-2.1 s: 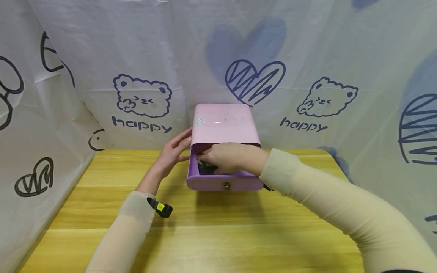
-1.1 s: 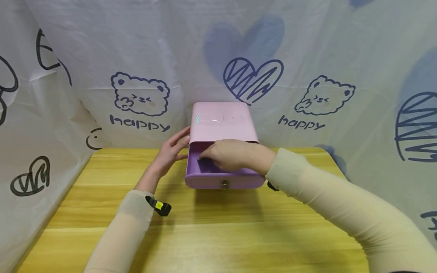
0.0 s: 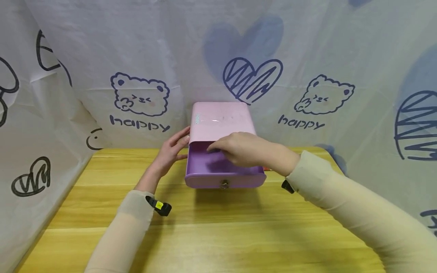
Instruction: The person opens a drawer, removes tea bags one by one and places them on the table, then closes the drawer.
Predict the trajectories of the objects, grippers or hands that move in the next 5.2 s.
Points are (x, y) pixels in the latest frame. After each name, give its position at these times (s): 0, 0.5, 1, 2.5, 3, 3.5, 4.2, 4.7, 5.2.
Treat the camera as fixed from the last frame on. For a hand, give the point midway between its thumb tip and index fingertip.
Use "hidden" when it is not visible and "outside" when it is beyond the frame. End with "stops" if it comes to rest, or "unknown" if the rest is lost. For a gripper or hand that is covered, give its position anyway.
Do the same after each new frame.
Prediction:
black and pale green tea bag: (214, 151) (226, 147) (238, 147) (278, 160) (284, 162) (291, 165) (290, 161) (288, 160) (286, 161)
right hand: (214, 151) (224, 149) (234, 147) (271, 155) (276, 160) (281, 162) (286, 161) (285, 160) (282, 162)

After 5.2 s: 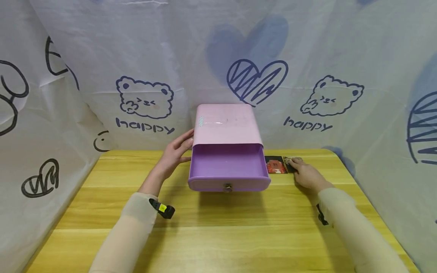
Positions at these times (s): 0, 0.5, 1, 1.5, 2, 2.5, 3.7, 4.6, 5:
right hand: (288, 164) (287, 165) (285, 159) (279, 151) (271, 155) (253, 172) (225, 190) (224, 187) (224, 179)

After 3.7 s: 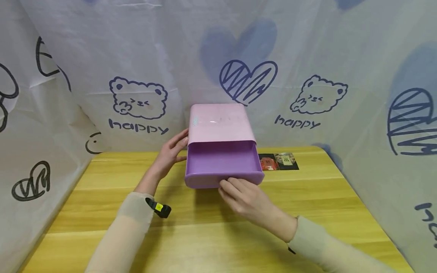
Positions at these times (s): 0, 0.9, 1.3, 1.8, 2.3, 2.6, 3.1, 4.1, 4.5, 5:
purple drawer: (224, 168) (224, 168) (223, 162) (222, 155) (222, 150) stops
right hand: (220, 186) (219, 183) (219, 176) (219, 164) (217, 157) (218, 154) (217, 153) (216, 155) (219, 161) (216, 173)

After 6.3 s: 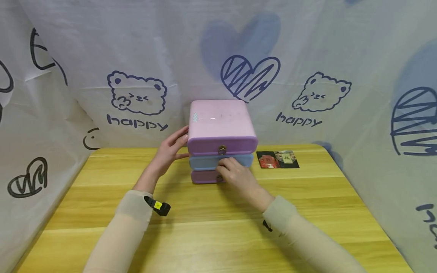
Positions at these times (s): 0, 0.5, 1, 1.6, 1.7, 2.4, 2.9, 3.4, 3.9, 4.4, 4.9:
light blue drawer: (218, 162) (218, 163) (221, 166) (223, 172) (223, 173) (224, 181) (224, 182) (224, 182) (222, 187) stops
right hand: (218, 168) (218, 170) (218, 175) (219, 184) (220, 186) (221, 197) (220, 199) (221, 199) (225, 185) (218, 169) (213, 173)

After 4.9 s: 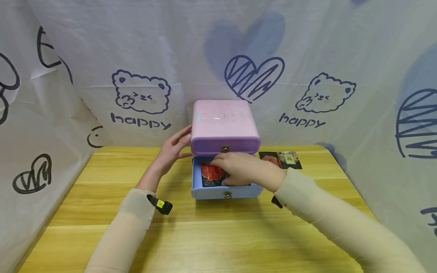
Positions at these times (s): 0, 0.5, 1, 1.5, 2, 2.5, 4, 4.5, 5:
red and black tea bag: (213, 174) (214, 173) (215, 173) (212, 172) (209, 171) (209, 173) (249, 166) (274, 163) (277, 174)
right hand: (215, 173) (212, 174) (212, 176) (210, 174) (207, 169) (208, 169) (253, 162) (273, 162) (277, 174)

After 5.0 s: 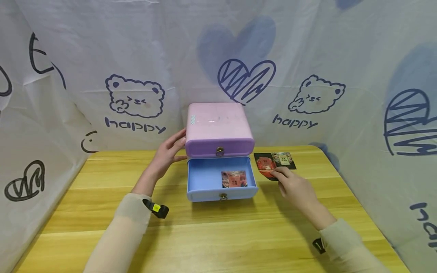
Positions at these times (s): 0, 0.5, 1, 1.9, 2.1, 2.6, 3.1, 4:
right hand: (271, 174) (270, 179) (268, 180) (262, 180) (262, 180) (262, 179) (266, 169) (249, 165)

